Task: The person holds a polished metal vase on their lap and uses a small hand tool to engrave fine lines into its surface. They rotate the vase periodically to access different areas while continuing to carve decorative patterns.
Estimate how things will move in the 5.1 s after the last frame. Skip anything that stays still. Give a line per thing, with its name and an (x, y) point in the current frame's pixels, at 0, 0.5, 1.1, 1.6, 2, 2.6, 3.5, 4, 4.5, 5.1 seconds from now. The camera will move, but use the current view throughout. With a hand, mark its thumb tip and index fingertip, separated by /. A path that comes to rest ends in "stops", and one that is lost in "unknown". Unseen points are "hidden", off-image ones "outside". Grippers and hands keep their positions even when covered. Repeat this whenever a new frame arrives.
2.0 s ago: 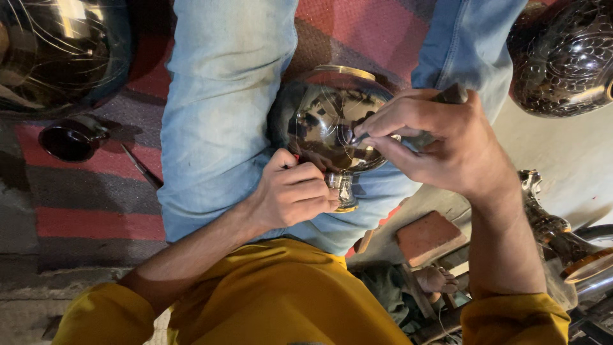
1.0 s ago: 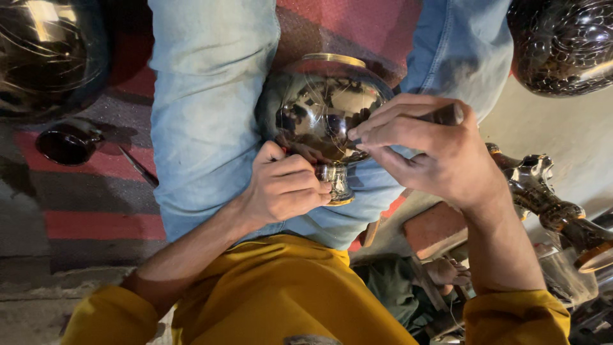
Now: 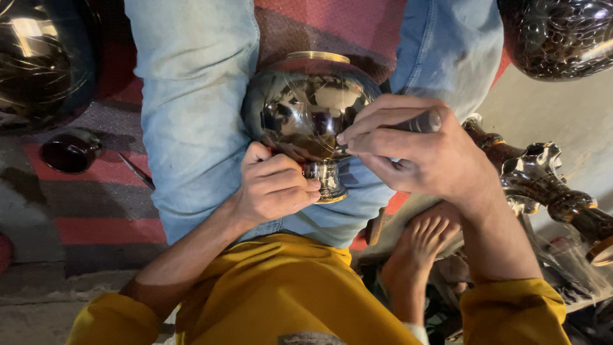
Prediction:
round polished dark metal vase with footed base: (313, 115) (323, 108) (325, 110) (325, 113) (326, 113) (327, 114) (325, 116) (326, 119) (326, 121) (330, 127)
dark-handled engraving tool: (393, 132) (439, 111) (433, 118) (431, 128) (425, 144) (418, 156) (399, 175) (389, 182) (383, 187) (426, 166)
left hand: (320, 188)/(307, 195) (343, 197)/(319, 187) (339, 198)/(321, 187) (342, 199)/(321, 190) (342, 201)/(321, 191) (341, 205)/(322, 192) (339, 199)/(319, 195) (339, 198)/(319, 199) (332, 193)/(315, 201) (337, 194)/(313, 204)
right hand: (355, 158)/(356, 151) (419, 102)/(435, 100) (400, 108)/(419, 108) (398, 117)/(417, 118) (395, 128)/(415, 131) (389, 139)/(407, 145) (373, 154)/(391, 159) (365, 162)/(383, 167) (355, 168)/(374, 173) (410, 146)/(431, 151)

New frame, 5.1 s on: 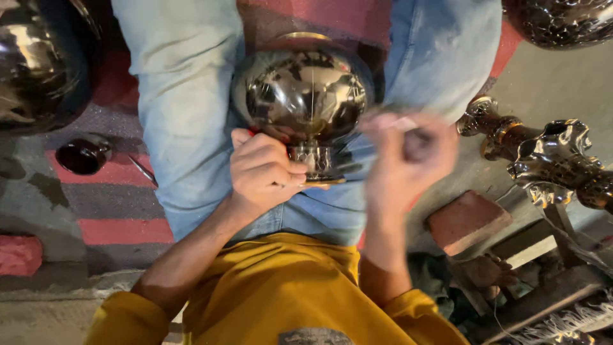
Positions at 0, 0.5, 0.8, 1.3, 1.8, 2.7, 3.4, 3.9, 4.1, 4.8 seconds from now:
round polished dark metal vase with footed base: (305, 101) (293, 103) (285, 99) (276, 95) (280, 97) (298, 101) (291, 92) (286, 95) stops
dark-handled engraving tool: (407, 132) (368, 107) (338, 98) (335, 96) (336, 92) (452, 114) hidden hidden hidden hidden
engraving tool with light wooden handle: hidden hidden hidden hidden hidden hidden (453, 124) (419, 139) (400, 116) (365, 95)
left hand: (319, 173)/(291, 182) (311, 180)/(269, 172) (307, 178)/(267, 168) (301, 175)/(261, 166) (304, 176)/(263, 168) (317, 172)/(274, 165) (315, 172)/(273, 166) stops
right hand: (387, 112)/(411, 115) (323, 117)/(334, 111) (299, 107)/(302, 101) (300, 103)/(302, 101) (304, 110)/(300, 104) (443, 116)/(455, 100) (442, 131)/(452, 122) (427, 146)/(417, 131) (394, 117)/(412, 84) (330, 106)/(338, 97)

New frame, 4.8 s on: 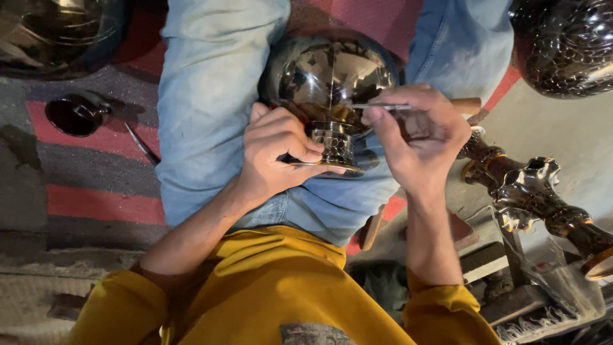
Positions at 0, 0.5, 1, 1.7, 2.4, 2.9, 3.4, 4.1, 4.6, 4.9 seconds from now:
round polished dark metal vase with footed base: (329, 92) (328, 90) (328, 92) (325, 96) (331, 96) (338, 101) (342, 103) stops
engraving tool with light wooden handle: (414, 106) (400, 106) (398, 114) (403, 130) (403, 145) (420, 149) (414, 164) (408, 170) (398, 174) (394, 177)
left hand: (342, 170)/(306, 159) (339, 172)/(307, 158) (340, 177)/(308, 163) (340, 177)/(304, 164) (340, 177)/(307, 166) (346, 180)/(308, 167) (351, 184)/(316, 171) (349, 186)/(312, 174) (347, 180)/(312, 175) (348, 179)/(313, 176)
right hand: (377, 110)/(388, 104) (351, 101)/(355, 99) (349, 104)/(345, 105) (361, 135)/(357, 130) (367, 142)/(363, 138) (394, 135)/(408, 138) (396, 140)/(405, 146) (390, 144)/(396, 150) (376, 150)/(383, 157) (369, 153)/(377, 161)

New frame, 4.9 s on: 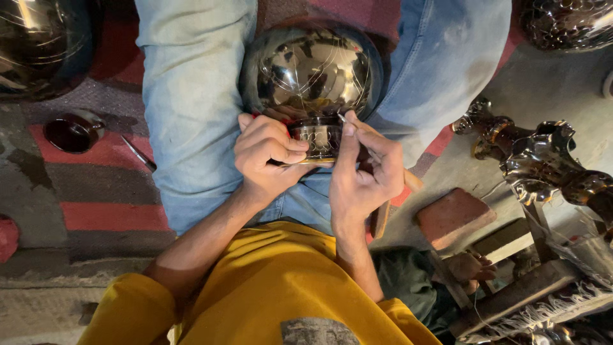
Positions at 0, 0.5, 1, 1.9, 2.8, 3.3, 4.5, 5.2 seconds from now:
round polished dark metal vase with footed base: (312, 82) (310, 83) (299, 82) (293, 77) (295, 77) (297, 76) (309, 81) (321, 79)
engraving tool with light wooden handle: (379, 150) (375, 154) (381, 103) (368, 68) (370, 62) (378, 67) (389, 91) (419, 109)
left hand: (333, 159)/(294, 159) (329, 158)/(291, 159) (323, 163)/(283, 159) (323, 157)/(282, 152) (325, 155)/(280, 152) (326, 155)/(281, 152) (332, 158)/(290, 153) (347, 161)/(299, 159)
right hand: (350, 128)/(359, 136) (344, 132)/(349, 136) (333, 99)/(336, 95) (326, 83)/(326, 77) (330, 93)/(328, 88) (334, 100)/(329, 93) (352, 116)/(341, 106) (383, 99)/(396, 100)

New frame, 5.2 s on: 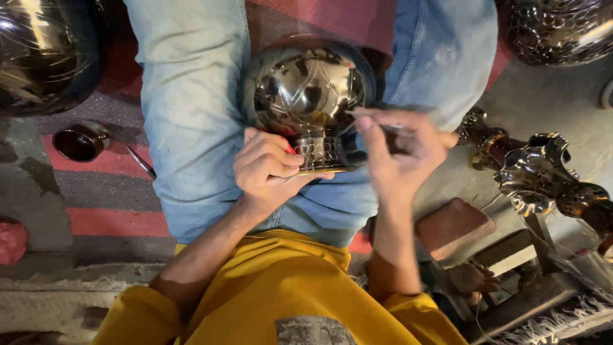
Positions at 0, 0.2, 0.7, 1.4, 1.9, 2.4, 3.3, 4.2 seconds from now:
round polished dark metal vase with footed base: (309, 98) (310, 96) (306, 95) (305, 99) (305, 101) (304, 103) (300, 104) (299, 108)
engraving tool with light wooden handle: (402, 127) (387, 135) (383, 142) (379, 149) (374, 157) (370, 159) (358, 163) (397, 120)
left hand: (335, 174)/(289, 173) (333, 174)/(289, 172) (330, 173)/(288, 170) (329, 175)/(285, 173) (327, 174)/(286, 174) (312, 176)/(283, 174) (292, 179)/(279, 172) (321, 188)/(288, 179)
right hand: (369, 117)/(381, 118) (357, 119)/(371, 122) (357, 120)/(368, 125) (352, 126)/(363, 132) (346, 133)/(354, 138) (342, 137)/(350, 142) (326, 142)/(334, 146) (358, 125)/(369, 120)

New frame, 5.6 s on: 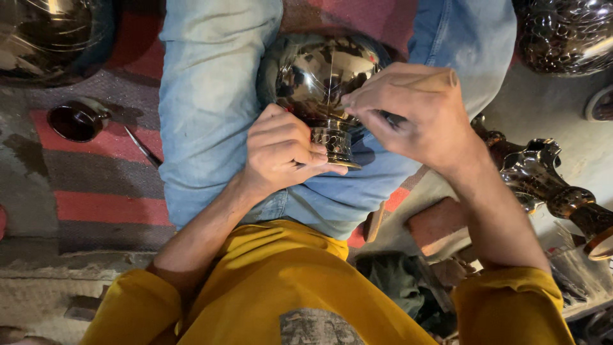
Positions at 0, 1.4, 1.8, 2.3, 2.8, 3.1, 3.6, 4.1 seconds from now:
round polished dark metal vase with footed base: (325, 90) (336, 93) (338, 93) (347, 93) (339, 90) (334, 89) stops
engraving tool with light wooden handle: (402, 90) (408, 114) (408, 120) (465, 112) (419, 140) (414, 142) (405, 150) (399, 157)
left hand: (344, 171)/(310, 162) (350, 173)/(317, 165) (354, 173)/(321, 165) (359, 170)/(323, 163) (338, 150)/(320, 163) (328, 147)/(315, 163) stops
right hand: (359, 109)/(359, 105) (372, 132)/(366, 123) (382, 142)/(372, 129) (423, 105)/(435, 105) (389, 116)/(404, 122) (385, 114)/(396, 122) (380, 124)/(387, 133) (372, 129)/(378, 137)

